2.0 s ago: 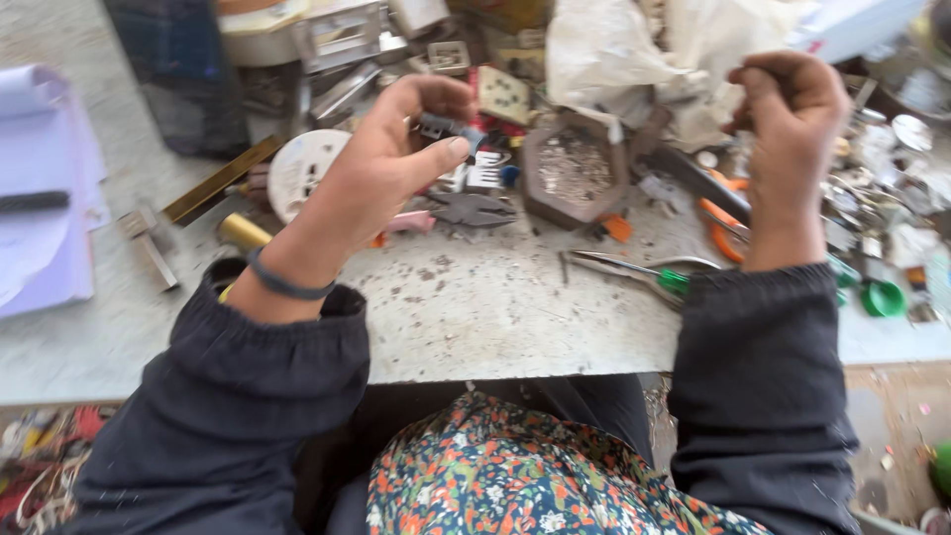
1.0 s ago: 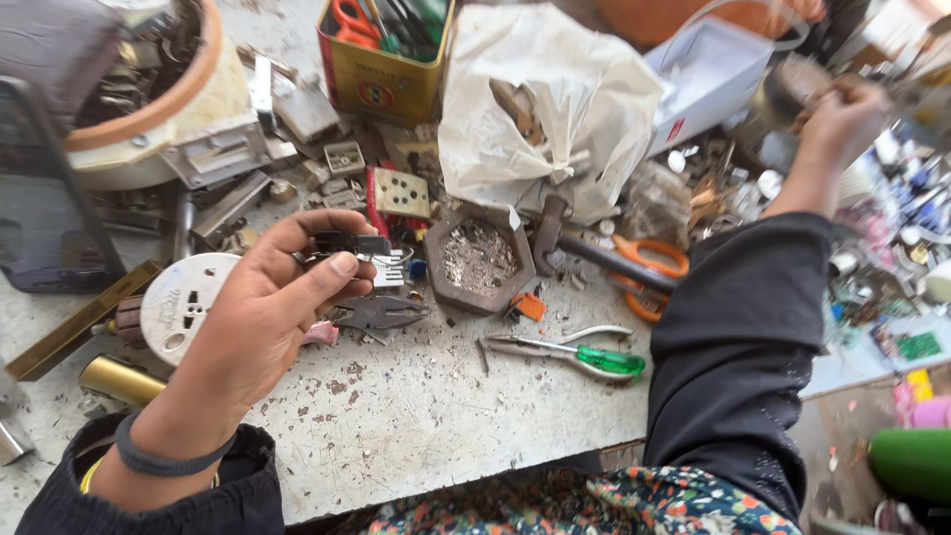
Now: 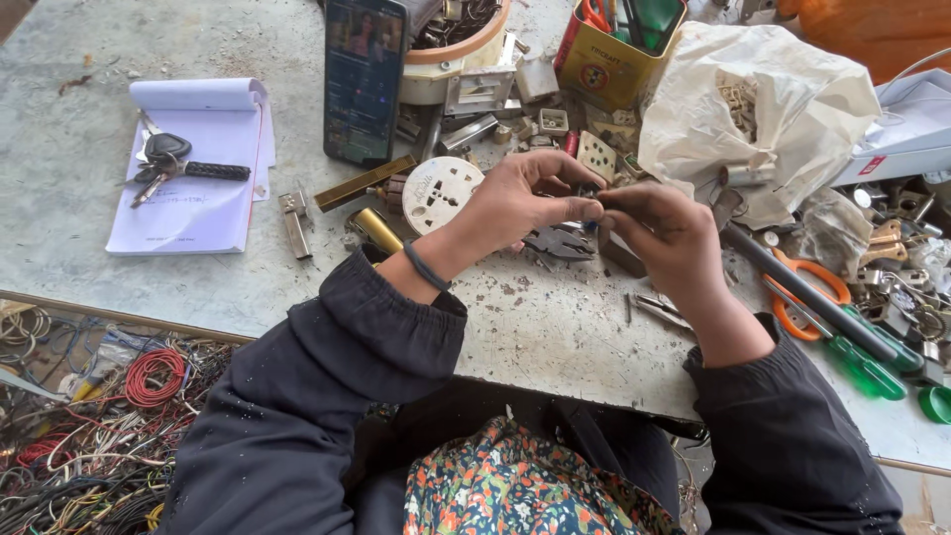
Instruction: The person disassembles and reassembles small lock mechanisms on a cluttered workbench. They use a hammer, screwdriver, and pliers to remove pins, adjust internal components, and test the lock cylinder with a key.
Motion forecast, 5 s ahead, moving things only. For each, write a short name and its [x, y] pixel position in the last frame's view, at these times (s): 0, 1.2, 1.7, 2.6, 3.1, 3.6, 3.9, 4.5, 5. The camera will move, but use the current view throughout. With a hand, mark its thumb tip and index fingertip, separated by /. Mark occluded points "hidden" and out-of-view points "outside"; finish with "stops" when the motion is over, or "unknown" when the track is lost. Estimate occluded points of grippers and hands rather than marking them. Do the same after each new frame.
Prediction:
small black plastic switch mechanism: [588, 201] [606, 206] [612, 206] [577, 203] [570, 204] [569, 185] [589, 192] [593, 187] [606, 183]
left hand: [596, 212]/[599, 186] [606, 226]/[620, 196] [617, 220]/[634, 186] [608, 218]/[614, 197] [603, 212]/[601, 213] [597, 190]/[596, 192] [606, 196]/[612, 180] [592, 209]/[604, 165] [607, 201]/[621, 158]
right hand: [606, 216]/[601, 194] [629, 220]/[620, 208] [627, 222]/[626, 204] [644, 217]/[643, 205] [628, 226]/[619, 218] [834, 162]/[844, 158] outside outside [871, 137]/[883, 114]

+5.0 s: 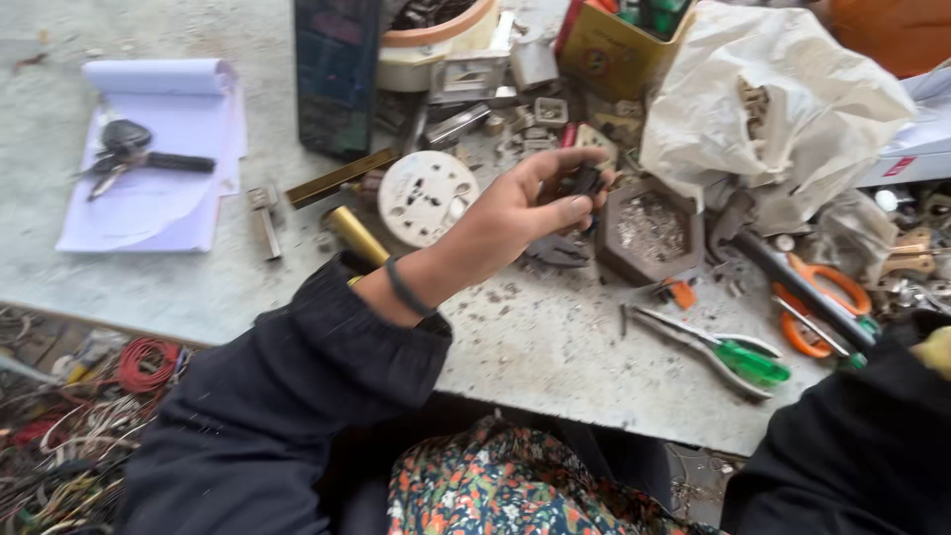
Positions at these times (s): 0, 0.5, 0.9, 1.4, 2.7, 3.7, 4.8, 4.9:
small black plastic switch mechanism: [585, 183] [588, 179] [595, 204] [598, 197] [607, 218] [582, 205] [621, 262] [621, 261]
left hand: [585, 204]/[603, 152] [571, 191]/[600, 154] [572, 192]/[612, 173] [582, 215]/[607, 173] [594, 241]/[620, 181] [571, 198]/[596, 181] [612, 283]/[641, 237] [612, 284]/[638, 238]
right hand: [893, 113]/[908, 86] [605, 199]/[611, 166] [608, 218]/[618, 192] [608, 217]/[618, 202] [625, 221]/[635, 190] [690, 270]/[692, 251] [794, 289]/[798, 286] [794, 295]/[797, 289]

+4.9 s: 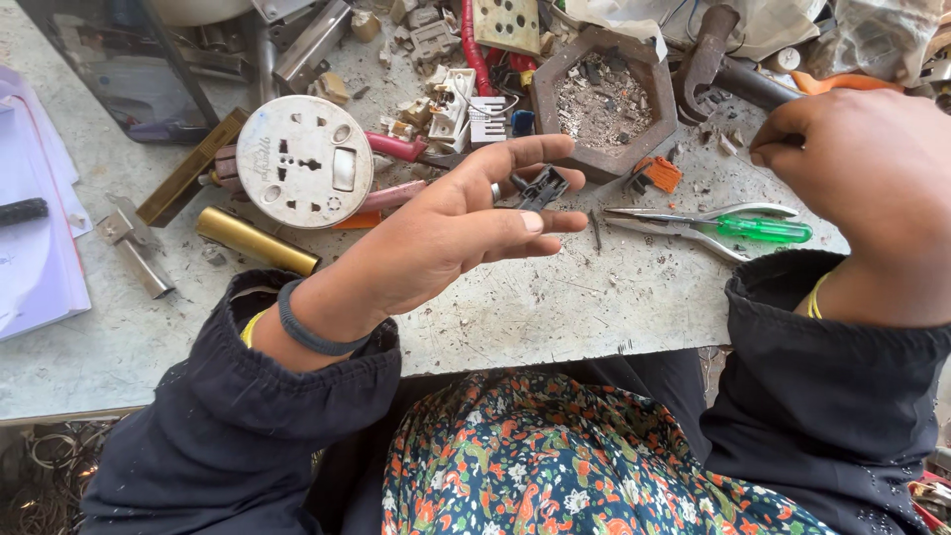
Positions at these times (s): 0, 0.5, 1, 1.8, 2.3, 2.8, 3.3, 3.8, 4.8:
small black plastic switch mechanism: [541, 189] [500, 103] [462, 76] [396, 90] [368, 77] [355, 77] [373, 77] [405, 64] [396, 73]
green-handled screwdriver: [721, 224] [722, 216] [763, 219] [511, 131] [502, 126] [496, 125] [482, 142] [493, 128] [508, 135]
left hand: [530, 224]/[561, 150] [509, 115]/[535, 77] [473, 88]/[495, 44] [440, 83]/[461, 67] [407, 58]/[434, 50] [403, 52]/[415, 62] [339, 18]/[405, 23] [425, 94]/[420, 17] [402, 65]/[440, 21]
right hand: [775, 164]/[779, 154] [744, 218]/[764, 194] [758, 196]/[765, 185] [519, 132]/[515, 97] [511, 136]/[513, 103] [509, 135]/[506, 100] [495, 150]/[482, 109] [510, 144]/[485, 93] [512, 148]/[496, 102]

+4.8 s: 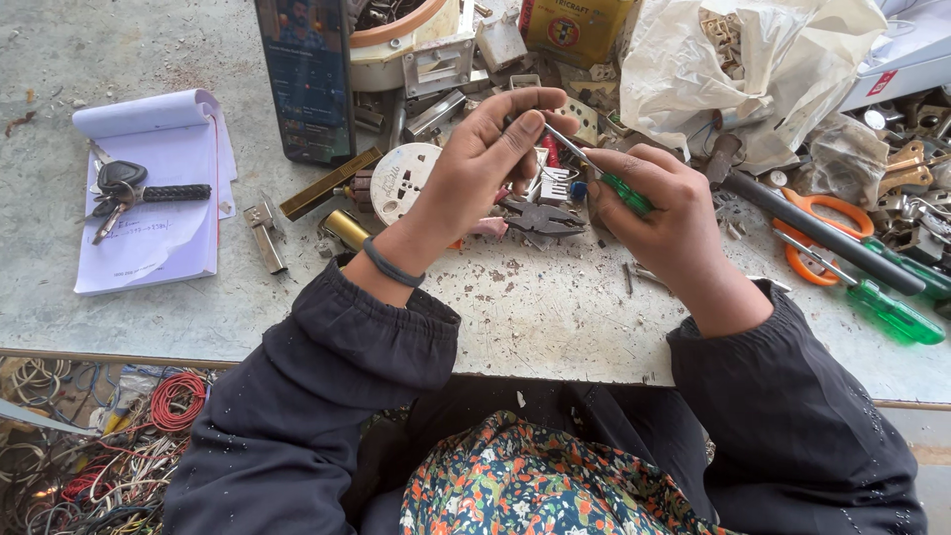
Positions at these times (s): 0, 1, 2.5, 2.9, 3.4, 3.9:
small black plastic switch mechanism: [523, 125] [525, 127] [574, 181] [563, 176] [562, 181] [547, 149]
green-handled screwdriver: [602, 174] [598, 182] [618, 178] [644, 167] [633, 172] [929, 57]
left hand: [533, 118]/[559, 96] [544, 131]/[556, 101] [570, 174]/[588, 168] [558, 159]/[582, 153] [579, 185]/[580, 182] [568, 158]/[569, 148]
right hand: [595, 190]/[589, 155] [587, 199]/[585, 166] [586, 204]/[591, 164] [606, 187]/[609, 162] [597, 187]/[596, 173] [881, 52]/[917, 15]

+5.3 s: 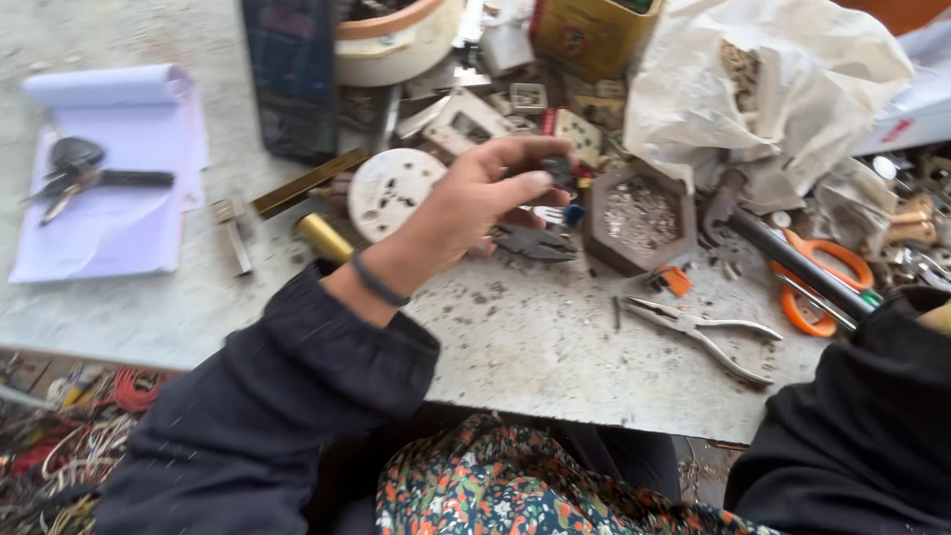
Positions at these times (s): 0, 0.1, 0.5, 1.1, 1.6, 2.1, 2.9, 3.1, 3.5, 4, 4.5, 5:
green-handled screwdriver: hidden hidden [782, 121] [875, 266] stops
white plastic bag of parts: [758, 92] [758, 92] [758, 92] [751, 100] [765, 76] [729, 92] [756, 70] [748, 77] [760, 86] [760, 86] [743, 83] [772, 79]
small beige and metal switch part: hidden hidden hidden hidden hidden hidden hidden hidden [668, 192] [598, 180] [583, 175] [584, 189]
left hand: [538, 181]/[562, 148] [533, 184]/[555, 147] [538, 175]/[553, 105] [580, 212]/[604, 167] [579, 221]/[604, 174] [581, 223]/[607, 172] [580, 236]/[602, 184] [578, 234]/[602, 183] [606, 253]/[623, 183] [573, 200]/[582, 180] [570, 181]/[586, 161] [571, 196]/[590, 173]

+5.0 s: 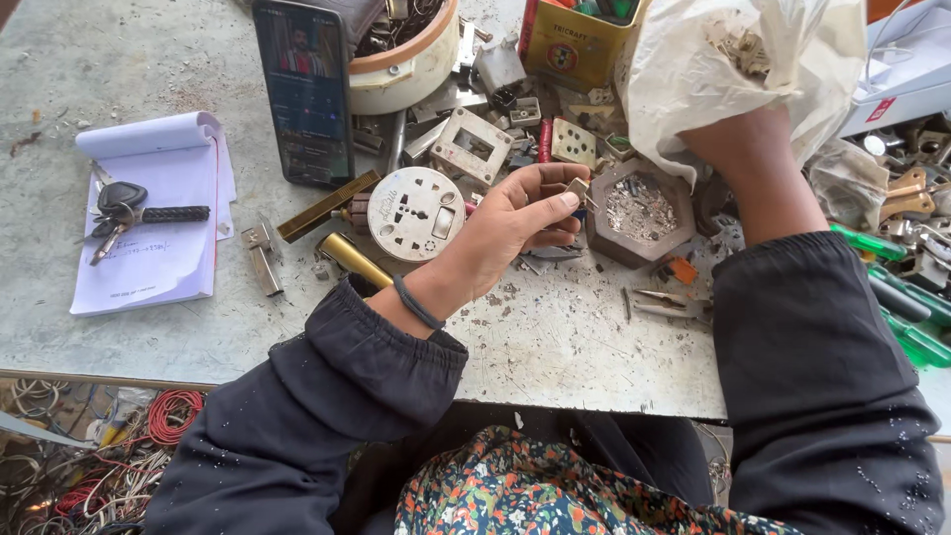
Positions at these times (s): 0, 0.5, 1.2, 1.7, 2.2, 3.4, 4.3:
white plastic bag of parts: [746, 74] [710, 86] [698, 87] [712, 48] [721, 42] [714, 131] [714, 131]
small beige and metal switch part: [580, 190] [583, 191] [589, 189] [591, 195] [588, 192] [585, 185] [609, 208]
left hand: [567, 198]/[583, 176] [573, 199]/[589, 173] [582, 197]/[597, 172] [582, 205]/[597, 180] [580, 203]/[595, 176] [577, 197]/[585, 169] [613, 225]/[617, 195]
right hand: [685, 97]/[685, 75] [811, 21]/[819, 15] [783, 26]/[766, 38] [660, 77]/[646, 37] [650, 68]/[650, 32] [705, 237]/[685, 202] [701, 215]/[687, 195]

